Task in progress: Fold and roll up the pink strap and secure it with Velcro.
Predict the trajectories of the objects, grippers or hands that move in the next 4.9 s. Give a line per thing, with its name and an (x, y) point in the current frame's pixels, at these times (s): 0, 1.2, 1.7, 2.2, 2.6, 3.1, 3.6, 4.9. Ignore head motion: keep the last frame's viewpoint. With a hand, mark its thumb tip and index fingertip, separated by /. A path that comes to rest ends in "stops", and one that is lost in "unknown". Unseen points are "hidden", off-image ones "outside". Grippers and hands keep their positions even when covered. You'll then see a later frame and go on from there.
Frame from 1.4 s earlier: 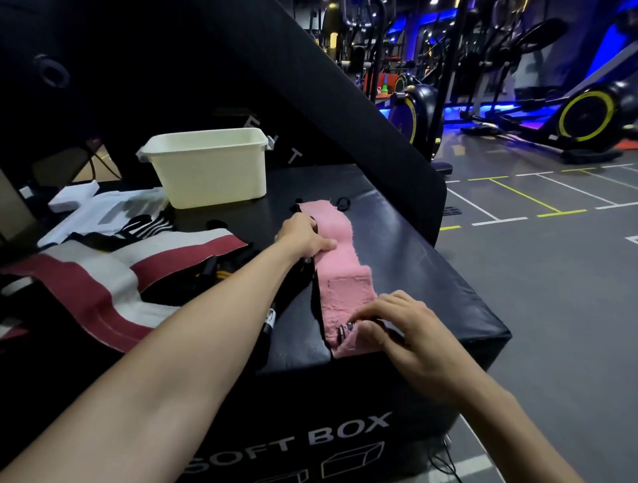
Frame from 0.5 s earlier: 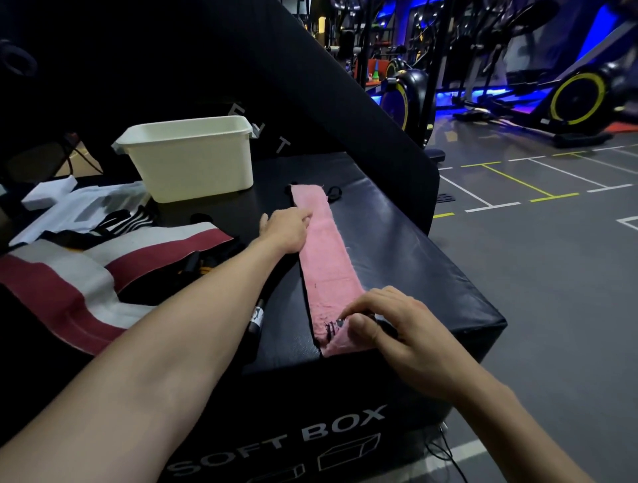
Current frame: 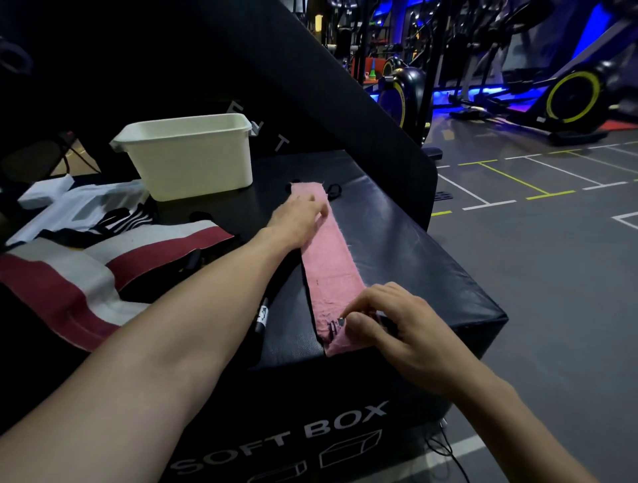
pink strap with black loops: (330, 263) (325, 261) (323, 251) (323, 254) (324, 254) (322, 259) (323, 257) (323, 263)
left hand: (320, 217)/(325, 214) (351, 239)/(343, 240) (348, 264)/(345, 230) (328, 233)/(297, 229) (316, 226)/(294, 231) (317, 221)/(297, 229) (307, 218)/(314, 222) (342, 247)/(349, 234)
right hand: (352, 312)/(346, 320) (331, 323)/(346, 310) (334, 332)/(337, 297) (334, 326)/(335, 294) (331, 325)/(332, 295) (328, 329)/(327, 299) (327, 328)/(327, 300) (321, 300)/(323, 298)

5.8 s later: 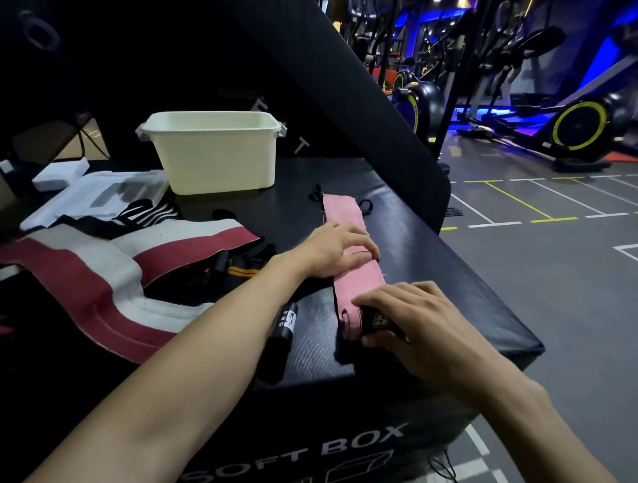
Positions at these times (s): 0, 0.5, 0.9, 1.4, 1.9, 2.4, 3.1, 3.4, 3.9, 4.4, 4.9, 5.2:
pink strap with black loops: (357, 276) (357, 279) (352, 273) (354, 260) (358, 262) (361, 271) (359, 273) (360, 274) (355, 273) (352, 270) (355, 262) (356, 261)
left hand: (371, 254)/(378, 256) (374, 257)/(379, 252) (374, 255)/(376, 246) (358, 246)/(334, 233) (355, 241)/(327, 245) (353, 244)/(340, 236) (352, 246)/(345, 227) (353, 244)/(345, 230) (357, 249)/(348, 234) (360, 251)/(347, 239) (359, 250)/(338, 228) (360, 251)/(336, 231)
right hand: (361, 339)/(353, 303) (363, 321)/(357, 308) (364, 278)/(366, 290) (344, 307)/(361, 301) (358, 325)/(354, 287) (359, 337)/(354, 300) (362, 335)/(358, 292) (357, 321)/(361, 291) (358, 291)/(358, 267) (358, 274)/(360, 279) (343, 308)/(352, 277) (356, 316)/(350, 272)

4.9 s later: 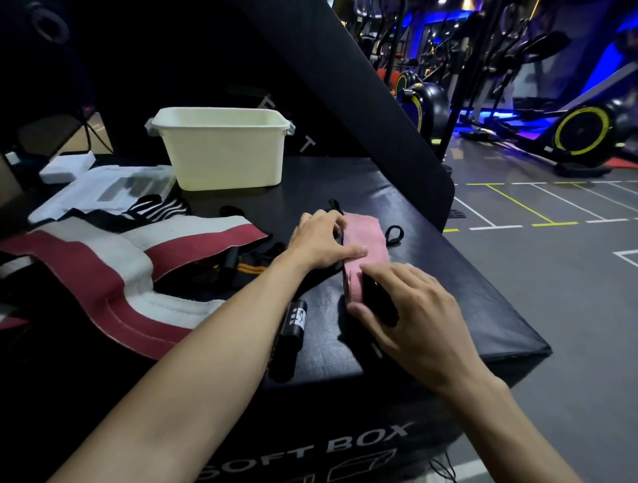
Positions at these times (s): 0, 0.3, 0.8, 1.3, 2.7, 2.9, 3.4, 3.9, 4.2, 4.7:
pink strap with black loops: (364, 262) (365, 261) (368, 278) (367, 276) (411, 273) (433, 276) (442, 290) (379, 321) (365, 315) (342, 303)
left hand: (368, 250)/(347, 228) (368, 251)/(344, 231) (368, 244)/(356, 245) (367, 243)/(351, 248) (383, 237)/(387, 246) (403, 213)/(403, 225) (434, 277)/(431, 236) (373, 307)/(376, 266) (360, 293)/(364, 247) (358, 279)/(352, 245)
right hand: (354, 307)/(363, 276) (366, 316)/(361, 271) (366, 317)/(372, 287) (370, 265)/(358, 268) (399, 276)/(422, 248) (433, 264)/(447, 258) (491, 267)/(419, 257) (395, 319)/(380, 274) (388, 293)/(337, 275) (341, 301)/(343, 263)

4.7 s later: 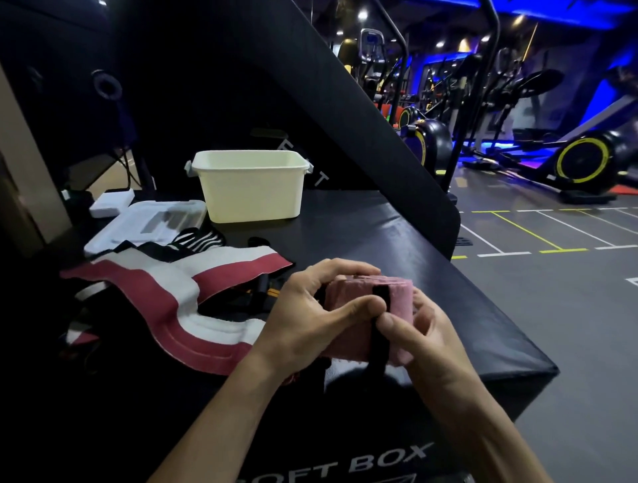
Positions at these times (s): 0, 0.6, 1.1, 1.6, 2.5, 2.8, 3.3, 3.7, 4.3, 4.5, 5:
pink strap with black loops: (369, 321) (380, 325) (374, 315) (370, 305) (402, 310) (396, 310) (374, 322) (367, 328) (371, 305) (400, 309) (382, 315)
left hand: (383, 300)/(376, 272) (366, 307)/(371, 273) (382, 328)/(356, 275) (387, 314)/(343, 280) (337, 294)/(334, 293) (309, 269)/(320, 253) (348, 288)/(333, 282) (352, 297)/(338, 283) (326, 285)/(330, 281) (364, 293)/(360, 282) (355, 304)/(364, 304)
right hand: (371, 317)/(366, 287) (412, 313)/(348, 309) (405, 297)/(373, 279) (366, 332)/(379, 275) (383, 330)/(408, 274) (378, 333)/(400, 279) (387, 335)/(364, 305) (392, 334)/(355, 304) (361, 339)/(375, 277) (357, 333)/(397, 288) (349, 345)/(386, 290)

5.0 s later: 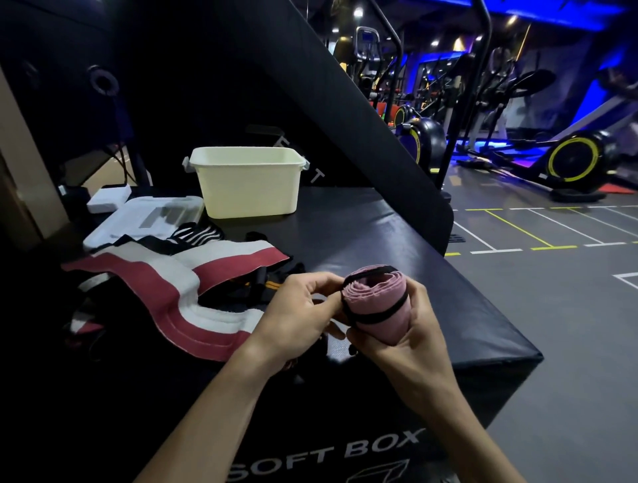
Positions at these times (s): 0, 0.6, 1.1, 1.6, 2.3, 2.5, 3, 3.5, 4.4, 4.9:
pink strap with black loops: (377, 304) (365, 293) (379, 302) (384, 306) (354, 289) (335, 280) (334, 273) (347, 272) (361, 279) (335, 272)
left hand: (351, 294)/(359, 294) (335, 270)/(338, 267) (350, 290)/(350, 263) (356, 283)/(356, 286) (362, 309)/(349, 247) (346, 302)/(327, 239) (359, 294)/(321, 248) (344, 249)/(336, 262) (401, 317)/(350, 263) (351, 261)/(361, 270)
right hand: (345, 331)/(380, 280) (345, 333)/(373, 261) (359, 341)/(373, 282) (356, 352)/(377, 287) (384, 311)/(386, 269) (405, 295)/(399, 306) (429, 273)/(427, 278) (390, 279)/(395, 289) (394, 282)/(387, 299) (365, 280)/(352, 291)

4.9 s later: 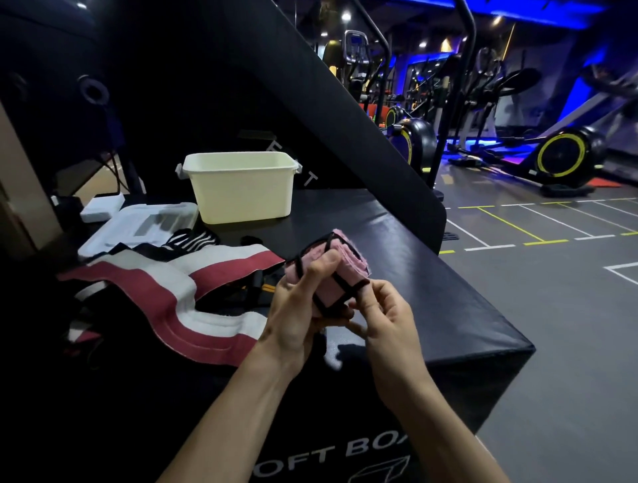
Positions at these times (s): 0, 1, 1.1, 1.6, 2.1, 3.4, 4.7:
pink strap with black loops: (329, 272) (350, 302) (347, 305) (347, 315) (355, 330) (377, 323) (392, 304)
left hand: (345, 260)/(354, 269) (347, 294)/(349, 256) (344, 297)/(346, 264) (333, 291)/(335, 285) (341, 291)/(341, 305) (353, 290)/(354, 312) (366, 300)/(379, 308)
right hand: (360, 279)/(346, 291) (373, 278)/(375, 288) (367, 280)/(369, 291) (359, 293)/(358, 293) (370, 301)/(377, 298) (347, 363)/(372, 282) (381, 317)/(392, 274)

